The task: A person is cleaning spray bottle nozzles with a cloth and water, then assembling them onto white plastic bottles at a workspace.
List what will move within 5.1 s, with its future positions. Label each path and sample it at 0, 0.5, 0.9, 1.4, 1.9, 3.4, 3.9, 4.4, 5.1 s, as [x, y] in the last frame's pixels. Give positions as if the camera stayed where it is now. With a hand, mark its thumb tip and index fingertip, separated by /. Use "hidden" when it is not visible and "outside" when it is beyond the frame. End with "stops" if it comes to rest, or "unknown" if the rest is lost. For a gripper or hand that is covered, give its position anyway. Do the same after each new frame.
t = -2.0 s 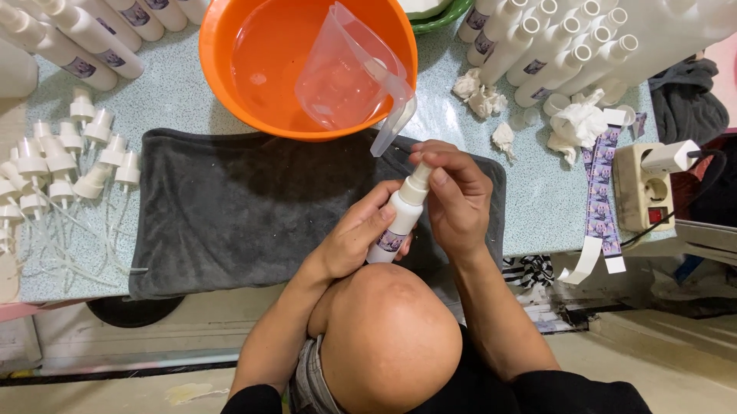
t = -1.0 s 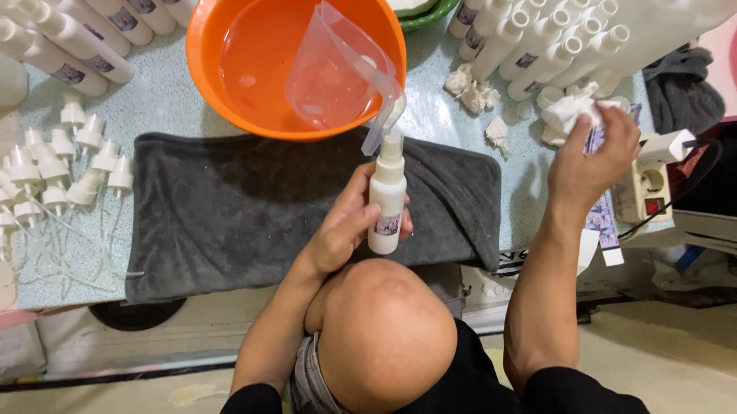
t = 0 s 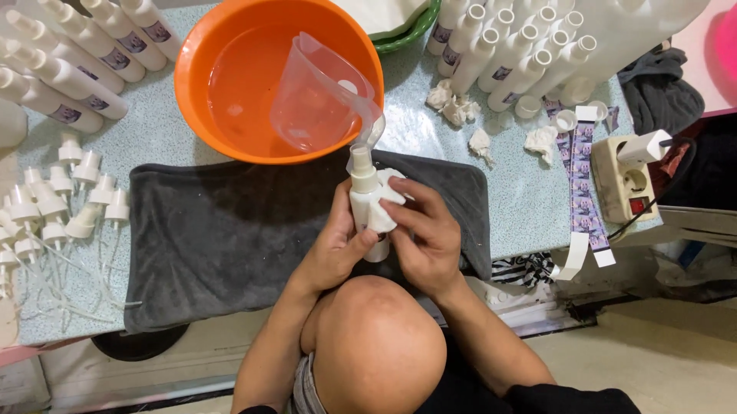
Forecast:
white spray bottle with purple label: [367, 209] [369, 212] [366, 207] [360, 205] [363, 208] [355, 210] [346, 214] [352, 210] [345, 196]
crumpled white tissue: [383, 202] [375, 203] [372, 203] [368, 205] [371, 209] [359, 215] [348, 219] [348, 212] [364, 209]
left hand: [375, 230]/[371, 175] [366, 217]/[376, 181] [363, 211]/[376, 178] [360, 209]/[374, 185] [363, 212]/[375, 185] [360, 209]/[367, 184] [344, 207]/[368, 197] [327, 197]/[364, 187] [335, 204]/[337, 163]
right hand: [392, 222]/[381, 207] [386, 213]/[380, 204] [383, 217]/[379, 201] [370, 223]/[377, 195] [369, 230]/[378, 204] [372, 228]/[377, 201] [369, 232]/[367, 209] [368, 232]/[370, 206] [368, 238]/[396, 184]

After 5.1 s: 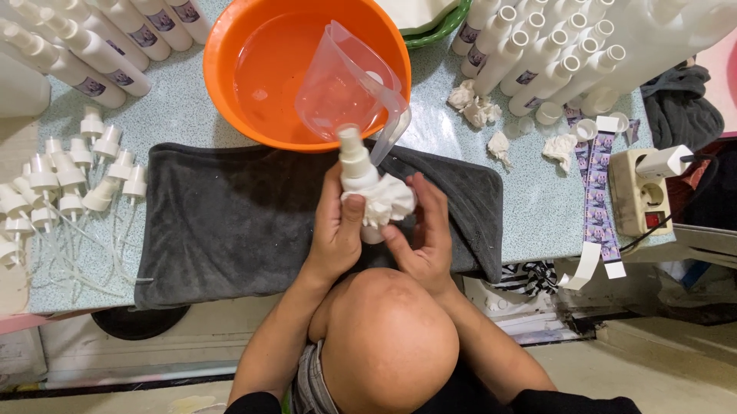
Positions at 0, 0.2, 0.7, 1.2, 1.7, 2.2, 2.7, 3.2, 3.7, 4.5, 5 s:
white spray bottle with purple label: [363, 187] [365, 185] [355, 192] [356, 194] [356, 192] [367, 182] [360, 205] [365, 202] [379, 210] [417, 223] [431, 213]
crumpled white tissue: [386, 200] [394, 209] [388, 202] [390, 209] [394, 219] [406, 214] [373, 251] [375, 237] [369, 249] [447, 252] [459, 254]
left hand: [354, 195]/[358, 155] [349, 199]/[358, 154] [352, 205]/[365, 165] [352, 207]/[375, 172] [350, 213]/[367, 165] [358, 205]/[369, 166] [347, 229]/[348, 217] [336, 203]/[330, 189] [345, 228]/[363, 180] [428, 224]/[444, 198] [426, 219]/[434, 165]
right hand: [382, 232]/[414, 180] [366, 246]/[395, 198] [371, 240]/[394, 219] [378, 245]/[393, 222] [378, 253]/[380, 235] [395, 238]/[380, 236] [403, 253]/[384, 216] [388, 258]/[394, 212] [392, 263]/[395, 219] [451, 253]/[419, 242] [447, 258]/[443, 219]

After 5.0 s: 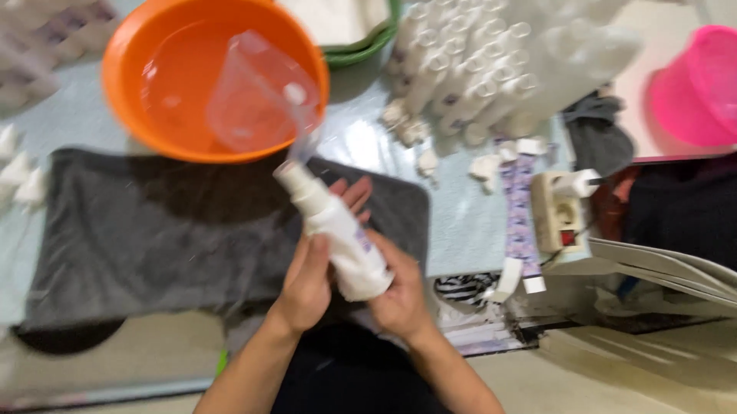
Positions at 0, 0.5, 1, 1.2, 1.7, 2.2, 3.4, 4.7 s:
white spray bottle with purple label: [337, 231] [283, 227] [285, 244] [241, 248] [250, 238] [268, 247] [234, 246] [293, 266]
crumpled white tissue: [355, 274] [292, 278] [273, 281] [226, 281] [236, 273] [273, 291] [199, 259] [269, 308]
left hand: [315, 239]/[340, 183] [265, 245]/[296, 193] [242, 255]/[289, 207] [185, 253]/[249, 207] [194, 244]/[256, 203] [234, 257]/[281, 207] [167, 248]/[222, 194] [256, 273]/[325, 270]
right hand: [357, 276]/[358, 236] [298, 273]/[313, 230] [321, 275]/[306, 254] [269, 284]/[282, 242] [294, 275]/[295, 246] [320, 286]/[307, 248] [273, 289]/[282, 249] [320, 270]/[293, 251]

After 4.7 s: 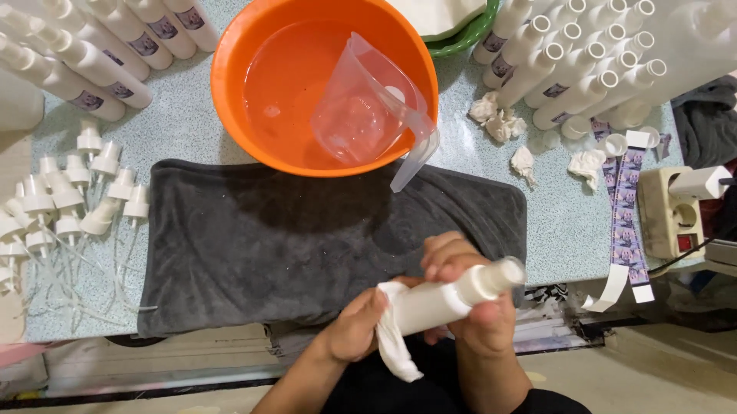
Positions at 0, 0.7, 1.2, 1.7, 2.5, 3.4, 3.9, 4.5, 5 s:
white spray bottle with purple label: [443, 301] [421, 298] [435, 320] [420, 333] [397, 358] [408, 307] [493, 264] [429, 299] [396, 289]
crumpled white tissue: [391, 334] [385, 285] [384, 313] [388, 299] [374, 311] [377, 297] [372, 271] [346, 282] [402, 260]
left hand: [383, 299]/[437, 290] [368, 270]/[396, 262] [374, 284]/[389, 280] [373, 284]/[400, 269] [353, 296]/[379, 273] [361, 268]/[392, 250] [356, 252]/[360, 220] [335, 267]/[356, 245] [360, 299]/[379, 261]
right hand: [482, 310]/[436, 282] [417, 337]/[419, 288] [440, 361]/[435, 304] [414, 375]/[421, 318] [397, 402]/[402, 335] [415, 351]/[421, 303] [524, 300]/[518, 247] [437, 329]/[436, 286] [400, 311]/[408, 270]

